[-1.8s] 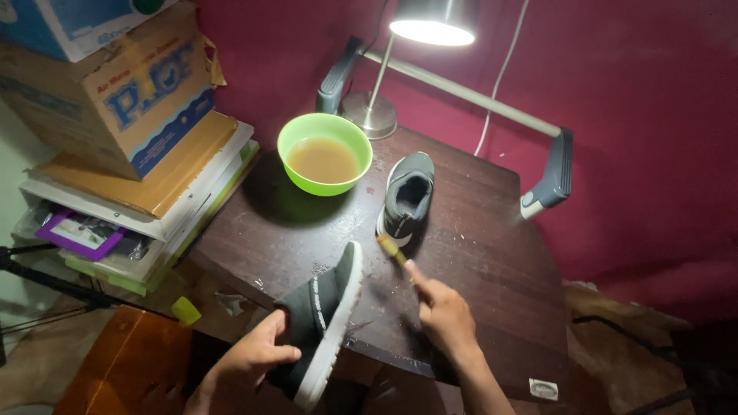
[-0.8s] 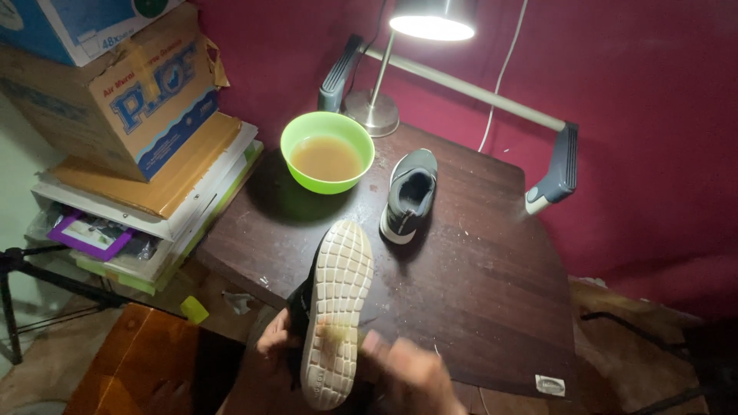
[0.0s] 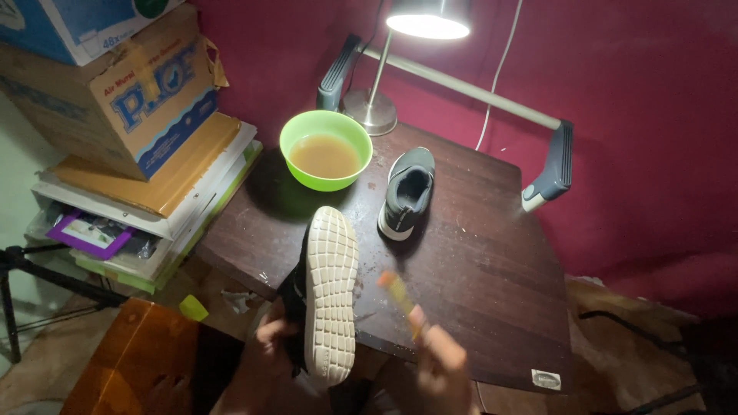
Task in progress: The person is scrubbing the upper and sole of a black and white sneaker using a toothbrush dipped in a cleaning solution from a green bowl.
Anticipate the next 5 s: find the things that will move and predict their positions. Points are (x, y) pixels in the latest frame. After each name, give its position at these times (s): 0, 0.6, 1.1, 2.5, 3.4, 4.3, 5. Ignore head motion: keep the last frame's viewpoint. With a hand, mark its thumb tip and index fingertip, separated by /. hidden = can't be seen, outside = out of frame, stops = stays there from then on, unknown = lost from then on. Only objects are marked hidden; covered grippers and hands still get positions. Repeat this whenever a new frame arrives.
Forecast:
black sneaker with white sole: (326, 295) (320, 283) (290, 266) (315, 283) (309, 281) (322, 282) (325, 288)
yellow toothbrush with orange tip: (402, 301) (393, 294) (352, 353) (352, 329) (347, 357) (375, 297) (412, 289)
left hand: (294, 327)/(309, 286) (295, 320)/(304, 284) (275, 303)/(275, 274) (295, 326)/(302, 288) (297, 327)/(299, 293) (298, 322)/(299, 279) (296, 322)/(306, 289)
right hand: (411, 339)/(407, 321) (406, 352)/(400, 309) (378, 386)/(369, 359) (377, 352)/(380, 342) (372, 394)/(363, 362) (399, 341)/(388, 313) (411, 335)/(413, 301)

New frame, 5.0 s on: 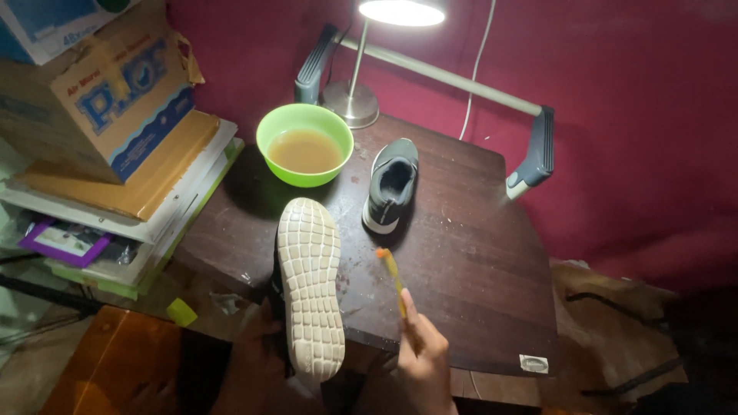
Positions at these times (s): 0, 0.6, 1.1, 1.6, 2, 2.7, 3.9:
black sneaker with white sole: (309, 286) (324, 289) (322, 291) (340, 294) (305, 315) (305, 315) (338, 319)
yellow toothbrush with orange tip: (397, 282) (368, 336) (432, 270) (415, 310) (408, 280) (392, 312) (391, 293)
left hand: (280, 322)/(290, 288) (329, 337)/(322, 286) (327, 326)/(321, 284) (353, 361)/(319, 293) (343, 316)/(318, 318) (337, 329)/(305, 305) (322, 385)/(321, 389)
right hand: (398, 328)/(398, 294) (394, 359)/(383, 329) (433, 318)/(436, 278) (369, 373)/(438, 296) (411, 328)/(417, 288) (424, 345)/(407, 310) (423, 350)/(404, 305)

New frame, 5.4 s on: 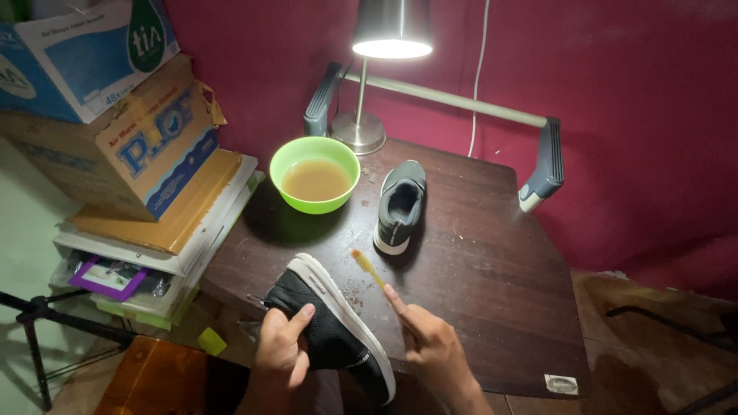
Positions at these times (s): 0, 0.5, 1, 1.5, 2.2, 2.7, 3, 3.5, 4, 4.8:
yellow toothbrush with orange tip: (374, 274) (370, 299) (371, 302) (379, 316) (393, 317) (398, 323) (411, 340) (427, 362) (432, 351) (396, 341)
left hand: (310, 306)/(309, 299) (305, 306)/(309, 290) (305, 306)/(305, 301) (316, 315)/(313, 307) (316, 323)/(293, 331) (319, 322)/(299, 330) (316, 320)/(292, 330) (309, 317)/(289, 330) (306, 310)/(292, 313) (314, 307)/(303, 303)
right hand: (404, 327)/(381, 296) (411, 332)/(381, 306) (406, 324)/(383, 311) (422, 355)/(393, 325) (432, 380)/(404, 331) (442, 392)/(410, 338) (440, 401)/(422, 354) (451, 410)/(435, 375) (453, 403)/(445, 368) (431, 402)/(411, 353)

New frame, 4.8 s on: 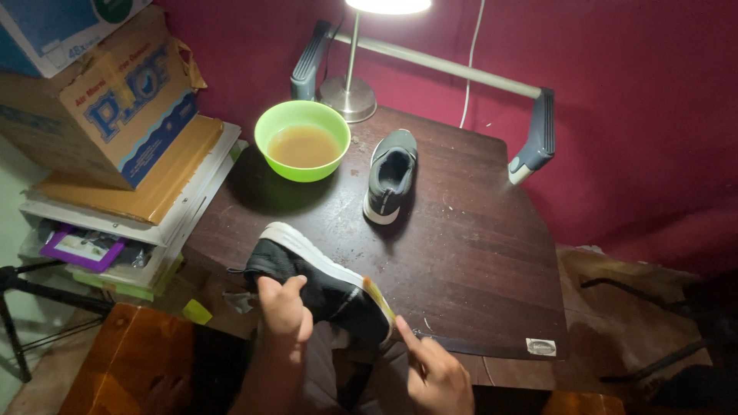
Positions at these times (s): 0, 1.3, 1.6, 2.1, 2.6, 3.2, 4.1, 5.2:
yellow toothbrush with orange tip: (384, 305) (389, 306) (407, 341) (386, 306) (400, 336) (403, 342) (390, 299) (406, 342)
left hand: (301, 274)/(289, 269) (305, 273)/(292, 268) (302, 271)/(286, 251) (300, 276)/(290, 275) (303, 277)/(286, 261) (305, 276)/(290, 267) (306, 308)/(306, 291) (308, 273)/(289, 260)
right hand: (417, 363)/(399, 317) (418, 361)/(405, 320) (444, 397)/(425, 362) (417, 359)/(400, 321) (433, 389)/(416, 349) (443, 400)/(420, 359) (417, 358)/(405, 317) (443, 399)/(421, 359)

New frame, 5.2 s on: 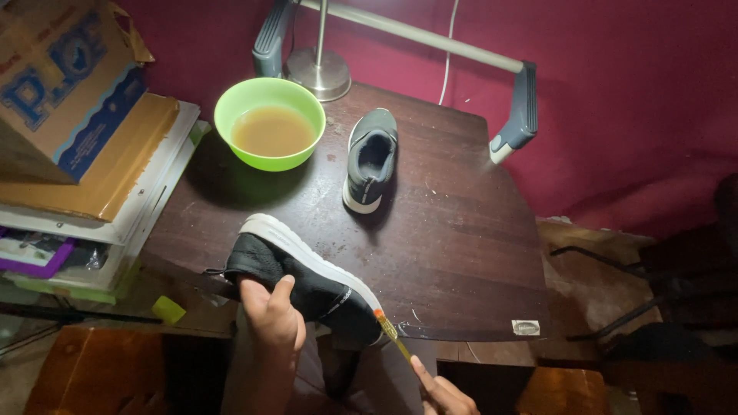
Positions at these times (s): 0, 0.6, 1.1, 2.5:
yellow toothbrush with orange tip: (397, 339) (388, 329) (377, 306) (401, 276)
left hand: (288, 275)/(266, 261) (281, 273)/(264, 261) (280, 274)/(259, 257) (285, 277)/(270, 276)
right hand: (436, 393)/(413, 356) (425, 385)/(406, 345) (413, 361)/(394, 322) (421, 328)/(414, 293)

